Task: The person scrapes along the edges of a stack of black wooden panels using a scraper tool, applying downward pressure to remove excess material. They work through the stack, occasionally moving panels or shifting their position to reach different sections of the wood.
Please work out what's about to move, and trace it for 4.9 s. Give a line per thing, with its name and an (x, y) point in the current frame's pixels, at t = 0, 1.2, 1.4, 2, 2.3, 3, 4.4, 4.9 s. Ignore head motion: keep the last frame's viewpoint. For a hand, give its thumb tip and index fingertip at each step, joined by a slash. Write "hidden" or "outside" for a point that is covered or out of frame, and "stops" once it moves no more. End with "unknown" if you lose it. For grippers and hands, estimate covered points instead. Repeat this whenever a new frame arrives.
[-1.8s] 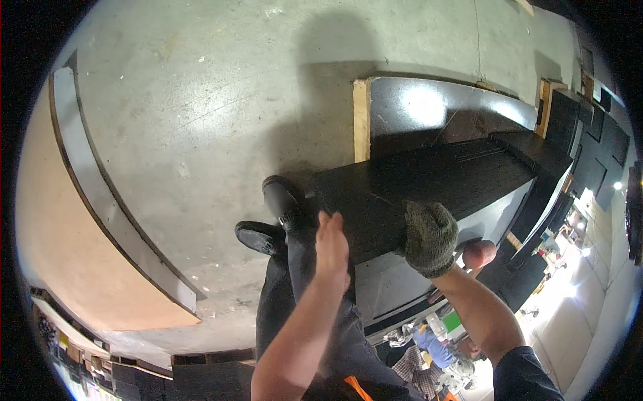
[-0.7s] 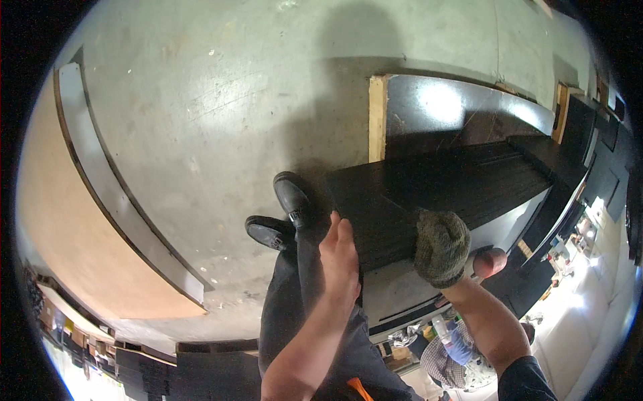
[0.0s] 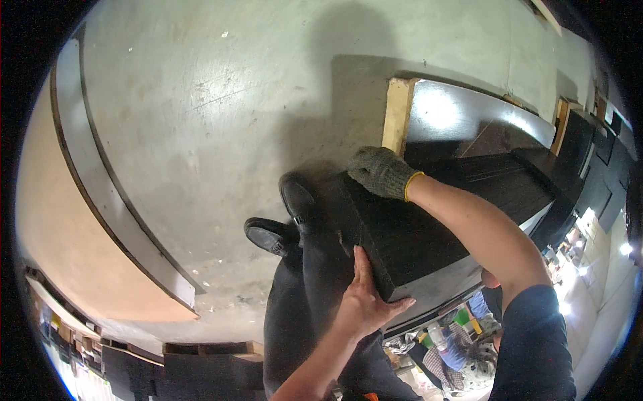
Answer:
thin metal scraper blade: (339, 175) (366, 273) (350, 227) (398, 328) (378, 256) (412, 238) (434, 329) (403, 324)
left hand: (408, 299)/(351, 245) (406, 301)/(351, 246) (403, 299)/(351, 245) (406, 298)/(354, 242) (407, 298)/(353, 242) (319, 184)/(312, 188) (386, 214)/(363, 208) (426, 186)/(404, 155)
right hand: (355, 170)/(353, 166) (391, 248)/(373, 241) (387, 234)/(371, 226) (426, 282)/(403, 267) (416, 267)/(401, 253) (420, 259)/(421, 249) (413, 327)/(418, 326) (383, 321)/(385, 322)

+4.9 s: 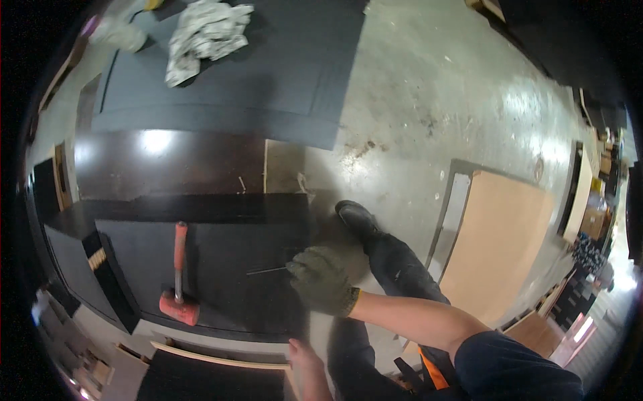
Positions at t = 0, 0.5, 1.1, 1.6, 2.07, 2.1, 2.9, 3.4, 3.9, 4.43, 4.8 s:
thin metal scraper blade: (268, 271) (266, 268) (266, 268) (266, 268) (266, 268) (266, 268) (286, 282) (331, 244) (316, 201) (320, 201) (316, 197)
left hand: (290, 339)/(294, 333) (284, 331)/(276, 338) (296, 209)/(289, 202) (295, 203)/(292, 200) (304, 205)/(294, 203) (303, 205)/(294, 201) (274, 294)/(283, 286) (315, 250)/(303, 220) (307, 230)/(303, 223) (303, 231)/(301, 223) (301, 230)/(302, 224)
right hand: (298, 278)/(291, 264) (353, 267)/(351, 259) (362, 261)/(361, 257) (367, 255)/(365, 252) (360, 254)/(358, 247) (360, 253)/(359, 246) (329, 296)/(318, 278) (346, 257)/(342, 242) (324, 212)/(320, 202) (327, 210)/(325, 207) (322, 206)/(319, 202)

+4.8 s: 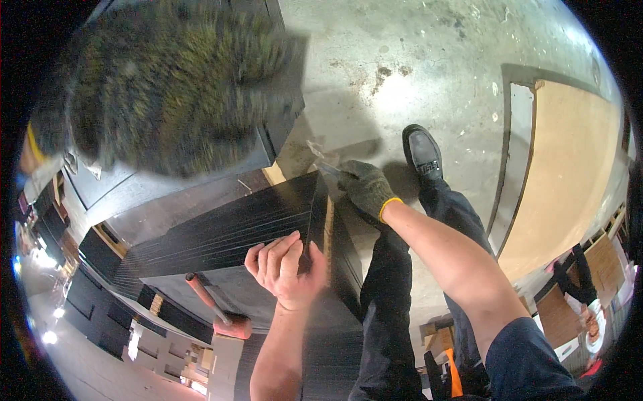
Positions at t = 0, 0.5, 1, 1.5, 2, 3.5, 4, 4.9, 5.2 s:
thin metal scraper blade: (333, 168) (338, 166) (314, 170) (320, 164) (328, 166) hidden hidden hidden (320, 169)
left hand: (307, 243)/(301, 243) (308, 242)/(308, 232) (310, 241)/(311, 234) (204, 245)/(203, 236) (212, 242)/(216, 234) (212, 247)/(219, 240) stops
right hand: (341, 179)/(339, 172) (335, 176)/(335, 159) (328, 182)/(314, 171) (333, 171)/(329, 166) (338, 173)/(336, 169) (327, 258)/(306, 243) (316, 272)/(314, 261) (323, 213)/(321, 210) (330, 173)/(324, 168)

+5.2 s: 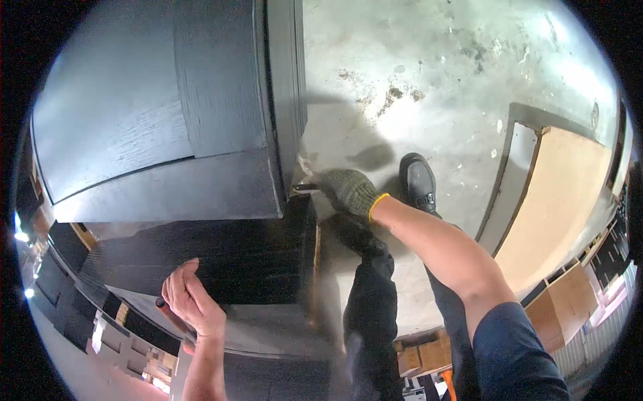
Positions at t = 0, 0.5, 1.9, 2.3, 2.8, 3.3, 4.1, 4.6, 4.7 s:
thin metal scraper blade: (307, 186) (307, 189) (375, 338) (382, 327) (388, 314) (386, 251) (303, 189) stops
left hand: (188, 274)/(195, 265) (189, 274)/(195, 265) (280, 254)/(276, 228) (305, 226)/(299, 206) (306, 203)/(298, 190) (299, 232)/(292, 212) (288, 303)/(279, 276) (275, 297)/(273, 277) (273, 297)/(272, 277)
right hand: (319, 195)/(313, 188) (322, 206)/(311, 202) (406, 360)/(385, 341) (414, 340)/(401, 321) (418, 331)/(406, 313) (401, 269)/(396, 249) (310, 217)/(309, 204) (308, 212)/(305, 195) (308, 213)/(305, 194)

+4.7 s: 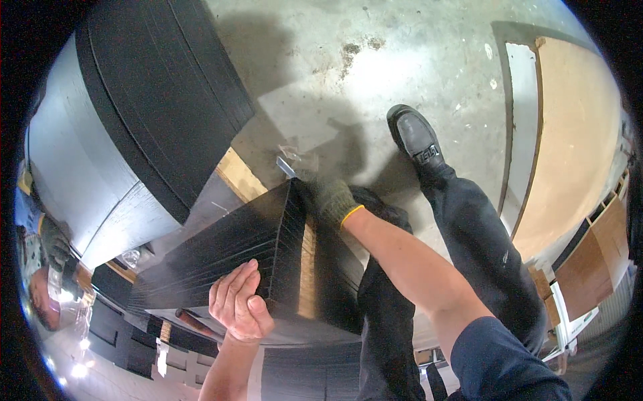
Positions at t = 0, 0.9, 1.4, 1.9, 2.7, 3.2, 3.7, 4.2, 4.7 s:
thin metal scraper blade: (291, 172) (297, 195) (283, 227) (291, 170) (306, 167) (327, 183) (357, 207) (399, 241) (177, 279)
left hand: (254, 293)/(256, 274) (249, 294)/(253, 277) (238, 285)/(247, 280) (244, 289)/(248, 277) (205, 291)/(205, 277) (204, 295)/(204, 280) (204, 299)/(197, 288) (300, 296)/(273, 282) (295, 279)/(281, 260)
right hand: (305, 198)/(299, 180) (307, 228)/(302, 208) (295, 277)/(287, 252) (323, 189)/(312, 175) (320, 186)/(313, 175) (317, 282)/(303, 275) (302, 280)/(296, 266) (430, 276)/(418, 263) (198, 284)/(188, 279)

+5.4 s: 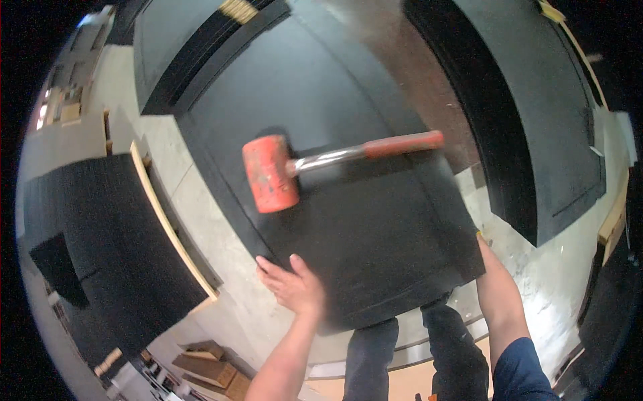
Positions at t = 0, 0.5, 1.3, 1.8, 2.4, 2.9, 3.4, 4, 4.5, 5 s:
thin metal scraper blade: hidden hidden (437, 269) (455, 57) (451, 90) (454, 98) (450, 92) (456, 101) (458, 114) (474, 110)
stack of black wooden panels: (337, 185) (327, 188) (292, 190) stops
left hand: (293, 259)/(257, 260) (283, 262)/(247, 260) (250, 269)/(221, 253) (371, 71)/(342, 40) (368, 69)/(367, 57) (369, 73)/(364, 56) (366, 67)/(361, 62) (367, 86)/(356, 91) (369, 87)/(353, 96) (219, 111)/(210, 121)

